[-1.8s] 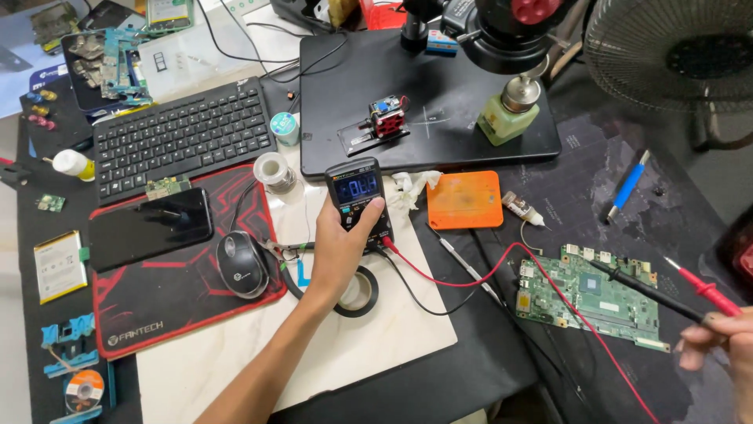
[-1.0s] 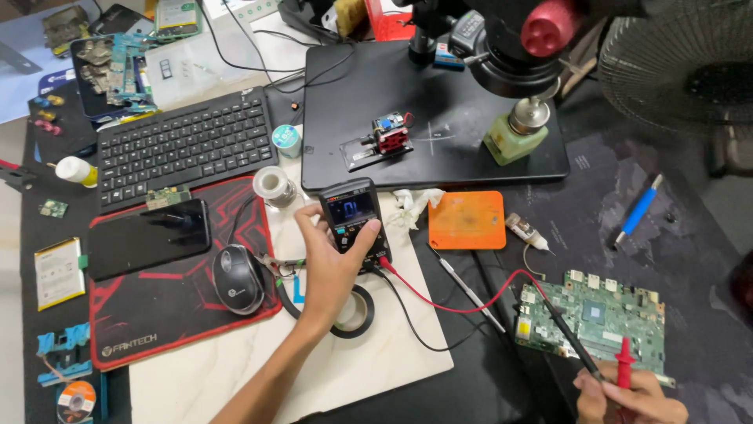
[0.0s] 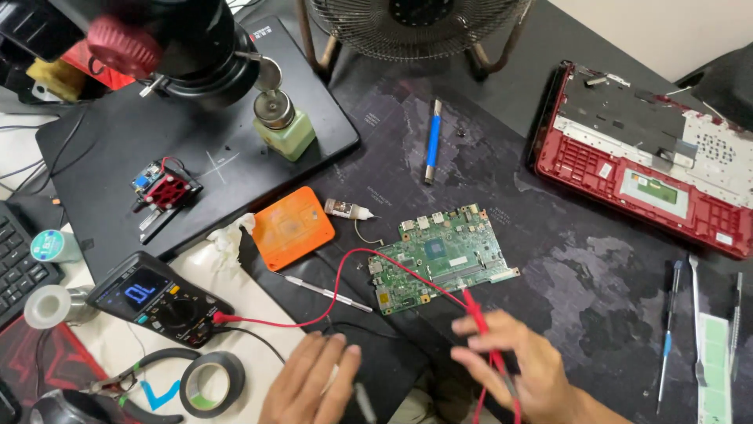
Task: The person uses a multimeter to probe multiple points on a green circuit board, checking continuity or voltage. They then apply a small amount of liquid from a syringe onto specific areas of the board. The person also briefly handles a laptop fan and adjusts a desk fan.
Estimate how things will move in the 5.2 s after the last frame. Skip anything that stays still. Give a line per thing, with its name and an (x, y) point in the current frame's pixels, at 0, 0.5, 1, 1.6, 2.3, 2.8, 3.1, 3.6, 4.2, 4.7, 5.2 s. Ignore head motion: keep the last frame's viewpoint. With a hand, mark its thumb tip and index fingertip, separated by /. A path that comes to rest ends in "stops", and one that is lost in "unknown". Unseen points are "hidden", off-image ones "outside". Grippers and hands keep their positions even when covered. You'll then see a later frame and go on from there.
red multimeter probe: (482, 327) (465, 376) (586, 310) (503, 352) (543, 258) (653, 234) (552, 254) (559, 331) (602, 294) (586, 319) (580, 321)
black multimeter probe: (356, 386) (191, 392) (277, 386) (425, 376) (416, 421) outside (353, 311) (429, 323) (500, 291) (493, 300) (496, 303)
green circuit board: (439, 259) (439, 259) (439, 259) (439, 259) (439, 259) (439, 259) (439, 259) (458, 285) stops
left hand: (346, 372)/(350, 347) outside/(182, 395) (175, 364)/(189, 333) (415, 388)/(457, 318) outside (96, 419)/(109, 382) (373, 296)/(385, 272) (453, 316)/(465, 289) (519, 291)/(521, 278) (512, 299)/(515, 285) (513, 301)/(518, 285)
right hand: (455, 357)/(475, 340) (461, 405)/(471, 386) (567, 314)/(579, 299) (524, 374)/(474, 327) (533, 267)/(531, 237) (666, 231)/(657, 234) (525, 255)/(530, 249) (524, 347)/(538, 332) (580, 295)/(572, 280) (555, 311)/(563, 301) (550, 311)/(560, 303)

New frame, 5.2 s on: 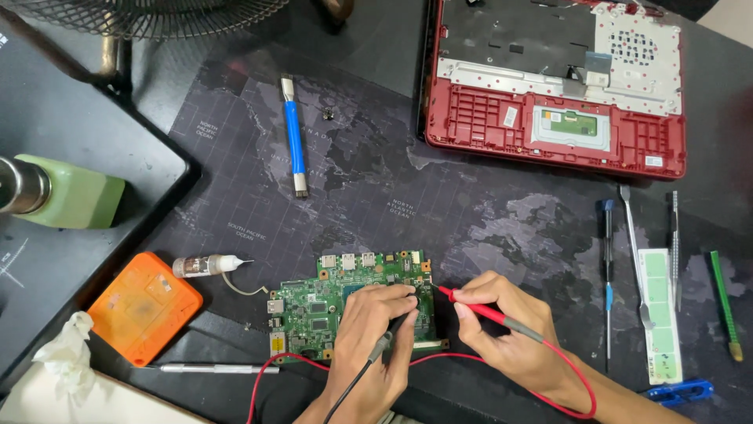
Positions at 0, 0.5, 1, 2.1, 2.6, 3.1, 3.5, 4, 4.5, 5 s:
red multimeter probe: (489, 313) (490, 318) (484, 331) (499, 340) (491, 346) (495, 340) (499, 346) (512, 296) (507, 284) (499, 296)
black multimeter probe: (391, 331) (390, 336) (396, 339) (468, 362) (459, 364) (462, 362) (467, 397) (392, 285) (394, 296) (395, 293)
right hand: (459, 308)/(466, 298) (459, 312)/(468, 303) (454, 315)/(461, 308) (452, 336)/(464, 322) (442, 341)/(455, 324) (450, 341)/(459, 324) (465, 346)/(465, 334) (491, 294)/(490, 264) (481, 292)/(475, 279) (473, 304)/(470, 289)

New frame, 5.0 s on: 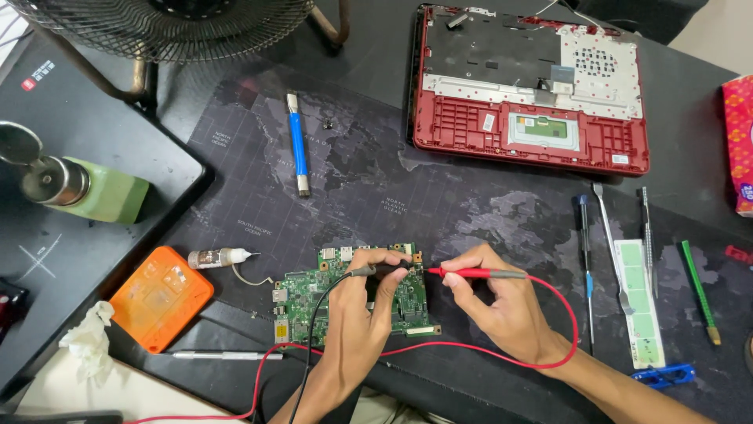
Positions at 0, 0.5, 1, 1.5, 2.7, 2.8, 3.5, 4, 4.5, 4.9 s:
red multimeter probe: (475, 273) (474, 278) (474, 279) (473, 277) (476, 280) (475, 281) (471, 291) (464, 301) (466, 294) (472, 278)
black multimeter probe: (380, 269) (379, 268) (379, 268) (379, 266) (380, 274) (380, 274) (380, 273) (391, 280) (386, 274) (379, 269)
left hand: (398, 271)/(396, 258) (397, 270)/(396, 258) (398, 270)/(396, 259) (398, 269)/(396, 258) (398, 275)/(396, 264) (399, 275)/(397, 266) (399, 276)/(396, 269) (405, 280)/(399, 275) (400, 280)/(398, 274) (399, 274)/(397, 264)
right hand: (452, 281)/(450, 269) (451, 286)/(449, 271) (450, 287)/(448, 272) (450, 286)/(449, 271) (452, 286)/(453, 275) (451, 288)/(453, 275) (445, 295)/(446, 282) (438, 300)/(439, 286) (442, 295)/(442, 281) (447, 283)/(446, 269)

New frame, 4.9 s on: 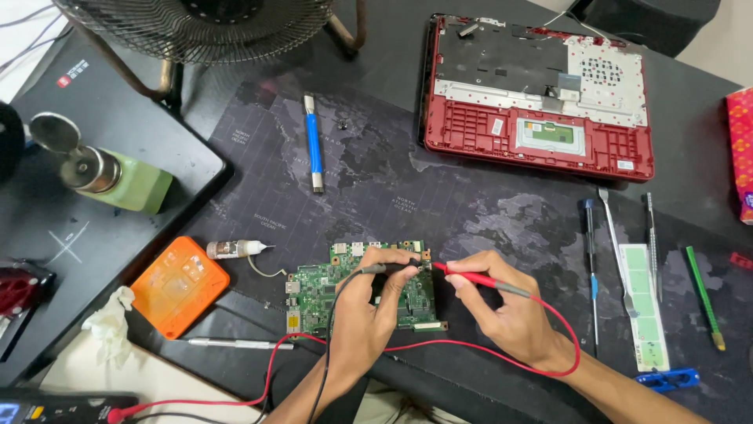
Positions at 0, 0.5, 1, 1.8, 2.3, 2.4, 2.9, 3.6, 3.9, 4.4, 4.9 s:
red multimeter probe: (480, 279) (451, 272) (423, 241) (420, 253) (430, 246) (430, 246) (422, 247) (417, 254) (418, 253) (410, 262) (383, 305)
black multimeter probe: (391, 267) (259, 303) (234, 296) (234, 303) stops
green circuit board: (364, 291) (337, 293) (316, 302) stops
left hand: (410, 272)/(408, 262) (283, 297)/(275, 289) (259, 289)/(255, 284) (265, 291)/(253, 285) stops
right hand: (456, 284)/(455, 270) (435, 276)/(424, 260) (404, 245)/(400, 228) (395, 259)/(398, 247) (407, 250)/(411, 244) (406, 251)/(410, 245) (399, 252)/(401, 243) (394, 260)/(396, 250) (394, 261)/(396, 251) (387, 268)/(388, 256) (365, 292)/(361, 285)

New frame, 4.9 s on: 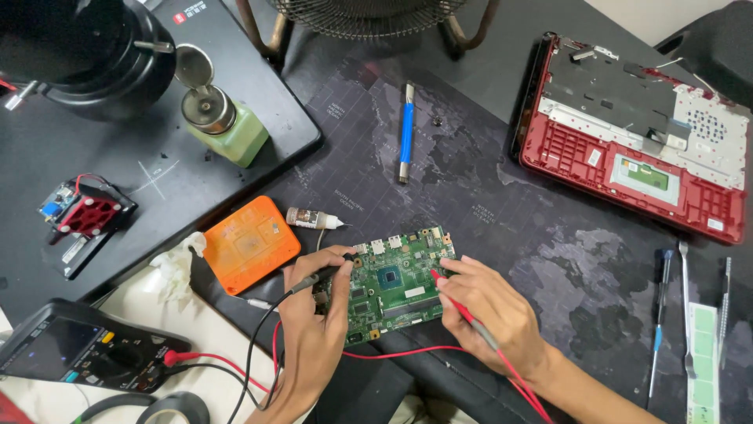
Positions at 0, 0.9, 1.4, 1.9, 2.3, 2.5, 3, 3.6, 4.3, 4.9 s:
red multimeter probe: (465, 311) (456, 307) (461, 305) (475, 280) (476, 282) (475, 282) (472, 284) (473, 285) (473, 283) (513, 282)
black multimeter probe: (318, 276) (320, 275) (317, 277) (375, 298) (383, 295) (385, 304) (384, 300) (390, 304) (391, 304) (404, 312)
left hand: (346, 271)/(340, 262) (347, 273)/(343, 263) (348, 274)/(342, 263) (402, 290)/(395, 275) (403, 285)/(402, 273) (405, 296)/(402, 284) (404, 292)/(401, 282) (405, 295)/(409, 282) (408, 295)/(410, 283) (424, 304)/(420, 294)
right hand: (445, 293)/(446, 285) (443, 301)/(440, 281) (447, 292)/(445, 280) (453, 281)/(450, 267) (454, 282)/(453, 267) (453, 282)/(452, 269) (449, 284)/(449, 271) (449, 283)/(450, 270) (450, 281)/(450, 268) (491, 285)/(488, 276)

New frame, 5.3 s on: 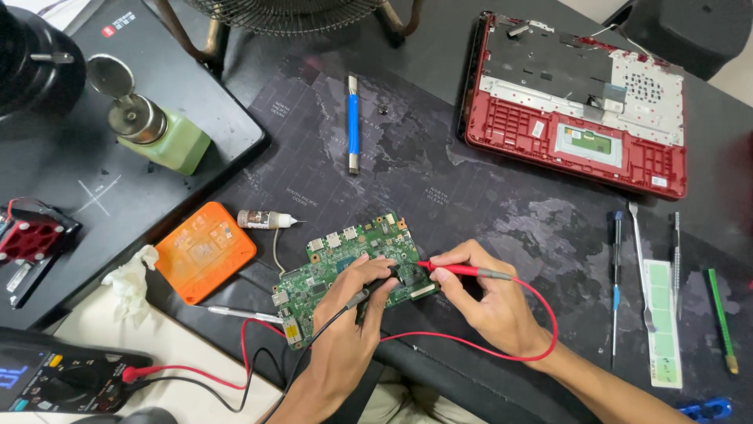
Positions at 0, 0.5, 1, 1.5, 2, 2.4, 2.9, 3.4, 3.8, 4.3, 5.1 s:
red multimeter probe: (464, 270) (463, 273) (462, 273) (459, 285) (469, 282) (468, 283) (467, 285) (465, 287) (467, 284) (470, 246) (372, 267)
black multimeter probe: (368, 290) (369, 291) (369, 291) (372, 292) (379, 303) (380, 299) (380, 299) (385, 303) (392, 305) (280, 307) (265, 304)
left hand: (390, 283)/(383, 273) (390, 282)/(386, 274) (390, 283)/(385, 275) (394, 285)/(387, 277) (401, 295)/(395, 286) (400, 294)/(395, 283) (402, 295)/(396, 283) (404, 297)/(398, 286) (407, 303)/(402, 291) (315, 295)/(304, 286) (291, 294)/(279, 284)
right hand: (441, 275)/(438, 265) (440, 279)/(437, 266) (440, 279)/(438, 266) (437, 287)/(435, 274) (446, 283)/(448, 276) (444, 283)/(446, 275) (443, 284)/(444, 277) (442, 286)/(443, 275) (441, 282)/(443, 275) (450, 248)/(448, 243) (350, 275)/(354, 265)

